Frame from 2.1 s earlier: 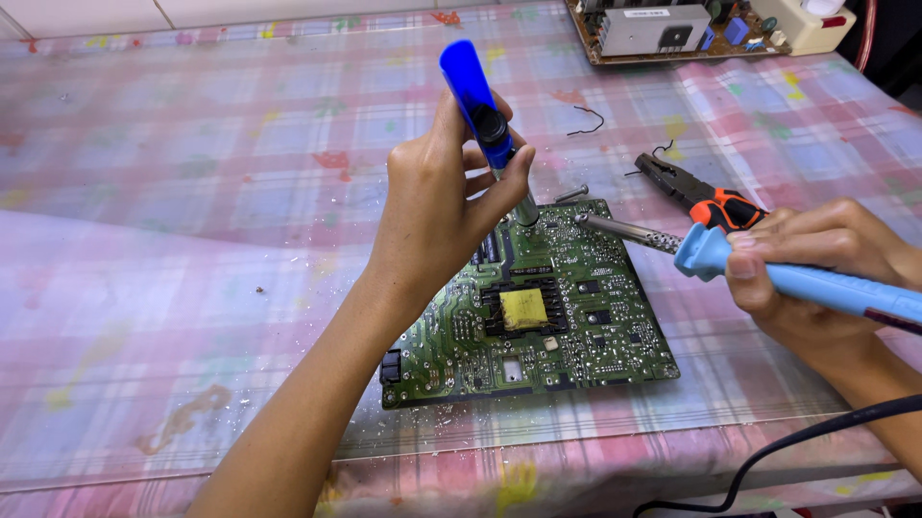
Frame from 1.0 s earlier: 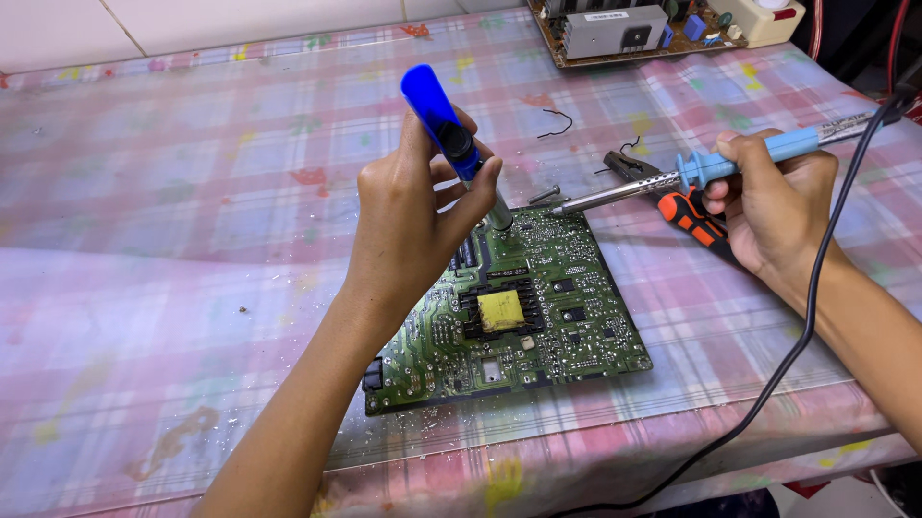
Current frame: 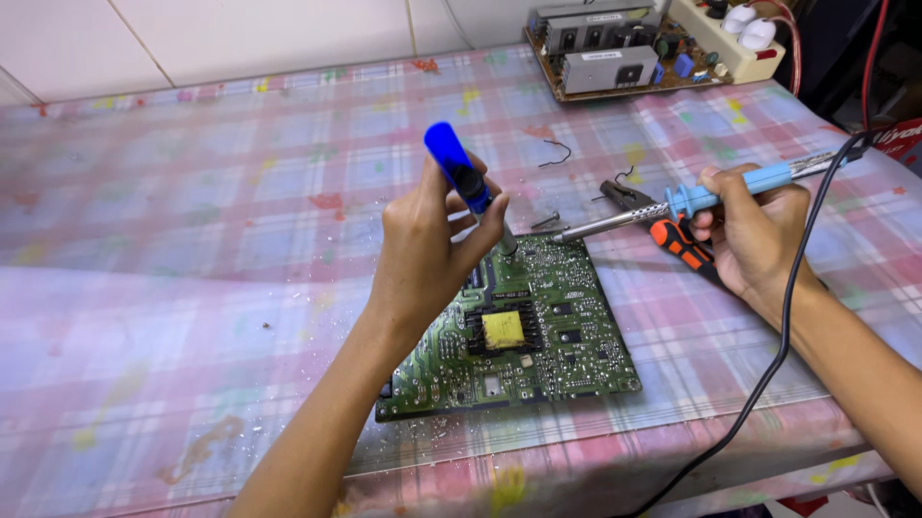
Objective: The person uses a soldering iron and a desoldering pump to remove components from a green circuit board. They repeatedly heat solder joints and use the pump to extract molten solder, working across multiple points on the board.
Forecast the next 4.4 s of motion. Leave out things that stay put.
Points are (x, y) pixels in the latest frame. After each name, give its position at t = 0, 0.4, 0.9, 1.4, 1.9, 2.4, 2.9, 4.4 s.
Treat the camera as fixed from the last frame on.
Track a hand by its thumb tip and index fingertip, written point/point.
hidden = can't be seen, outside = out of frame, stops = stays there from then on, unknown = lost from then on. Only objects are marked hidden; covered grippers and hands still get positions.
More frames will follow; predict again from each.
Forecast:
light blue soldering iron: (689, 201) (691, 201) (672, 190) (685, 216) (662, 269) (655, 265) (682, 246) (714, 210)
blue desoldering pump: (470, 184) (471, 188) (454, 187) (461, 196) (462, 198) (469, 192) (479, 201) (486, 207)
left hand: (505, 205)/(479, 178) (505, 206)/(479, 178) (474, 211)/(456, 186) (465, 211)/(447, 191) (461, 216)/(450, 190) (496, 220)/(476, 196) (516, 234)/(494, 201) (519, 240)/(498, 208)
right hand: (707, 171)/(717, 193) (709, 169)/(722, 194) (689, 166)/(695, 179) (717, 187)/(727, 204) (684, 280)/(696, 270) (675, 280)/(687, 265) (711, 237)/(722, 238) (745, 179)/(751, 202)

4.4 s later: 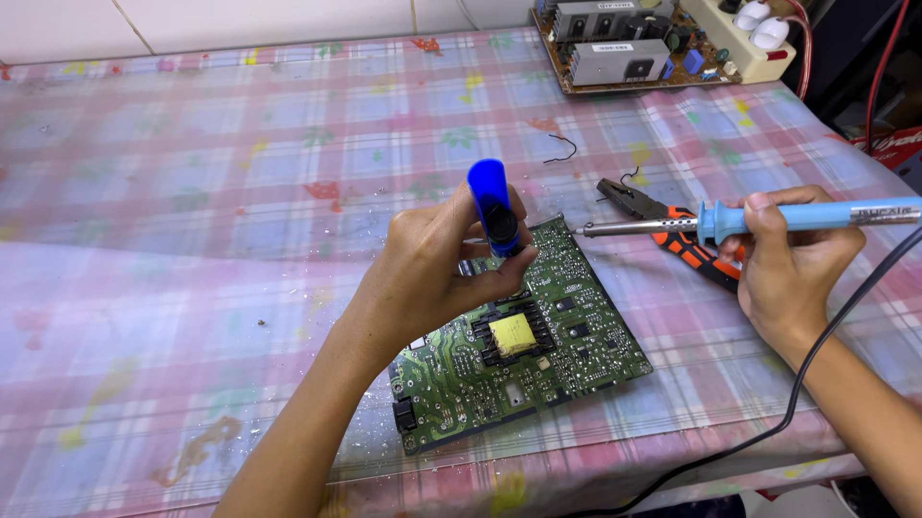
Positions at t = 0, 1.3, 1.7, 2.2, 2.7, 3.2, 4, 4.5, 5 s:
light blue soldering iron: (719, 222) (715, 224) (711, 223) (714, 218) (716, 217) (713, 221) (713, 215) (697, 212) (705, 192)
blue desoldering pump: (498, 222) (565, 268) (552, 255) (532, 239) (530, 237) (531, 233) (535, 240) (535, 238) (554, 251)
left hand: (531, 256)/(512, 225) (594, 303)/(595, 273) (582, 288)/(586, 267) (547, 259)/(550, 232) (552, 265)/(542, 222) (552, 262)/(547, 218) (554, 266)/(552, 224) (554, 264)/(551, 227) (587, 279)/(589, 244)
right hand: (753, 193)/(756, 216) (749, 197)/(751, 222) (743, 195)/(747, 220) (740, 191)/(744, 214) (743, 190)/(751, 215) (744, 193)/(745, 220) (740, 185)/(741, 206) (724, 184)/(729, 209) (730, 168)/(740, 185)

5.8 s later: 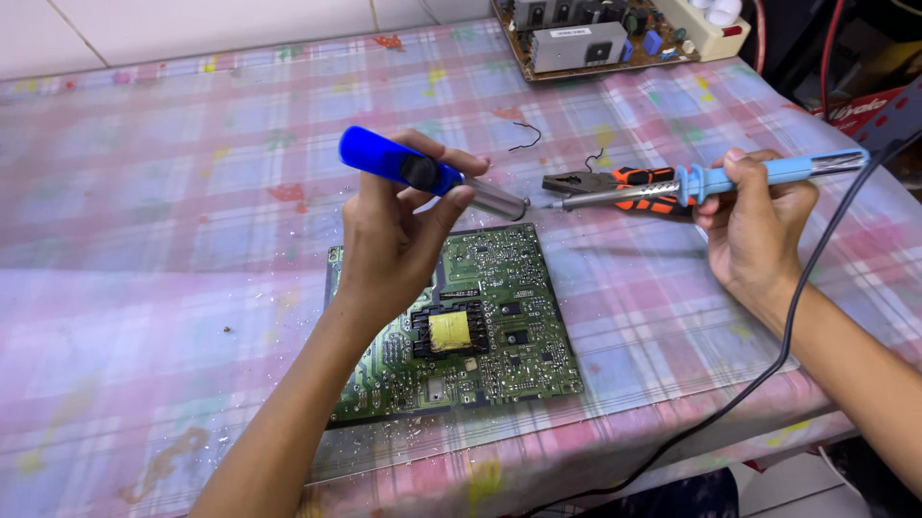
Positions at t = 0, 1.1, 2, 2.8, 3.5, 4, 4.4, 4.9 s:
light blue soldering iron: (697, 183) (672, 199) stops
blue desoldering pump: (424, 173) (449, 188) stops
left hand: (462, 188)/(437, 155) (480, 208)/(467, 177) stops
right hand: (729, 157)/(733, 177) (690, 171)/(688, 189) (689, 164)/(684, 183) (695, 169)/(707, 192) (687, 172)/(692, 187) (686, 171)/(698, 187) (685, 171)/(691, 180) (687, 166)/(691, 186)

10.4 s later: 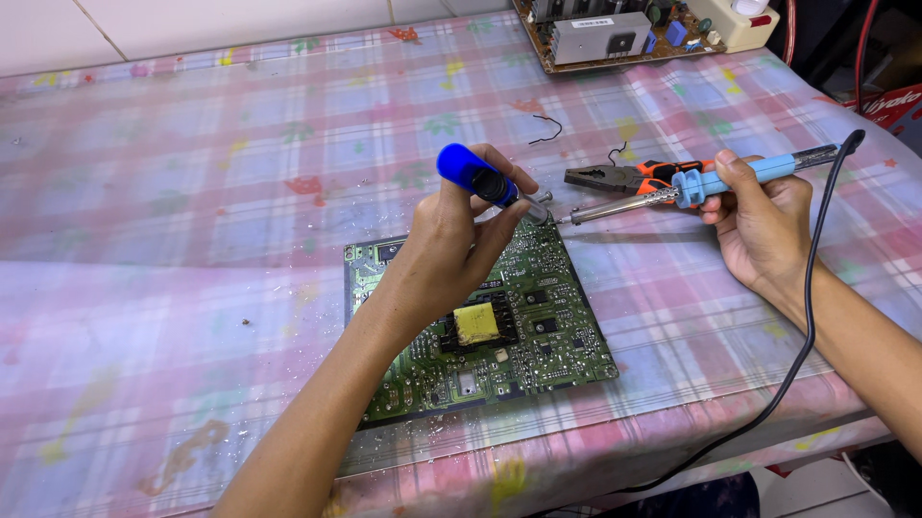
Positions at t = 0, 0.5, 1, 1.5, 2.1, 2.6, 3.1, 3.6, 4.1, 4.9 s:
light blue soldering iron: (693, 187) (693, 187) (696, 187) (696, 187) (700, 191) (695, 185) (693, 186) (710, 194) stops
blue desoldering pump: (490, 183) (490, 184) (486, 182) (490, 185) (505, 183) (398, 139) (349, 120) (332, 166) (401, 161) (447, 172)
left hand: (518, 206)/(508, 181) (520, 207)/(510, 184) (518, 204)/(505, 176) (523, 207)/(511, 178) (537, 212)/(526, 187) (444, 148)/(415, 116) (339, 137)/(366, 202) (327, 185)/(292, 180) (438, 179)/(408, 139) (467, 201)/(464, 175)
right hand: (720, 154)/(713, 169) (720, 154)/(713, 169) (721, 157)/(728, 180) (721, 156)/(724, 174) (723, 165)/(730, 180) (719, 158)/(730, 175) (717, 159)/(725, 175) (739, 166)/(748, 192) (741, 169)/(746, 188) (741, 168)/(746, 196)

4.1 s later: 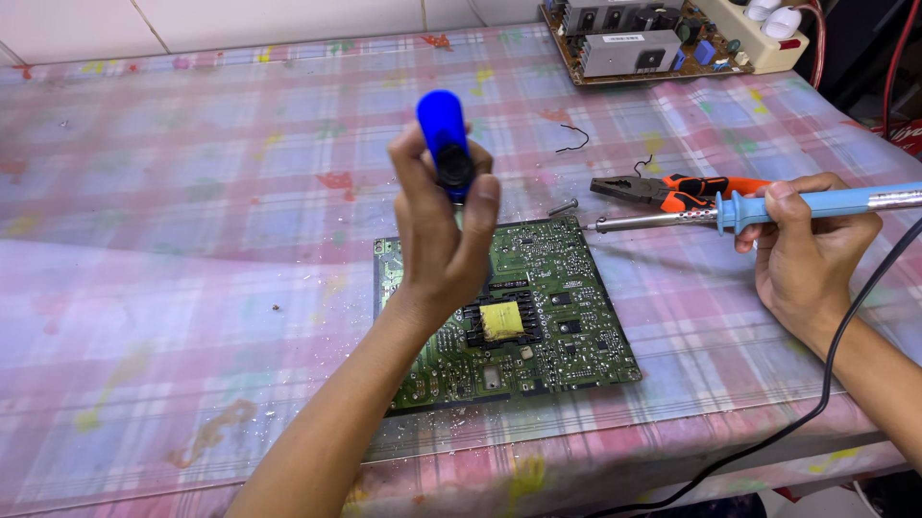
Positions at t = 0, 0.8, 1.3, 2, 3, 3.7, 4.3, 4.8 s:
blue desoldering pump: (451, 158) (490, 172) (494, 173) (510, 158) (547, 179) (540, 175) (547, 179) (592, 190)
green circuit board with yellow transformer: (500, 319) (500, 319) (500, 319) (500, 319) (500, 319) (500, 319) (500, 319) (517, 305)
left hand: (487, 177)/(458, 138) (507, 201)/(506, 176) (507, 204)/(504, 164) (533, 191)/(538, 156) (572, 204)/(560, 164) (565, 202)/(548, 161) (571, 206)/(555, 164) (596, 216)/(598, 170)
right hand: (772, 186)/(775, 205) (772, 185)/(775, 213) (761, 182)/(766, 211) (754, 179)/(755, 210) (748, 179)/(746, 195) (750, 177)/(760, 200) (752, 177)/(761, 201) (759, 180)/(759, 191)

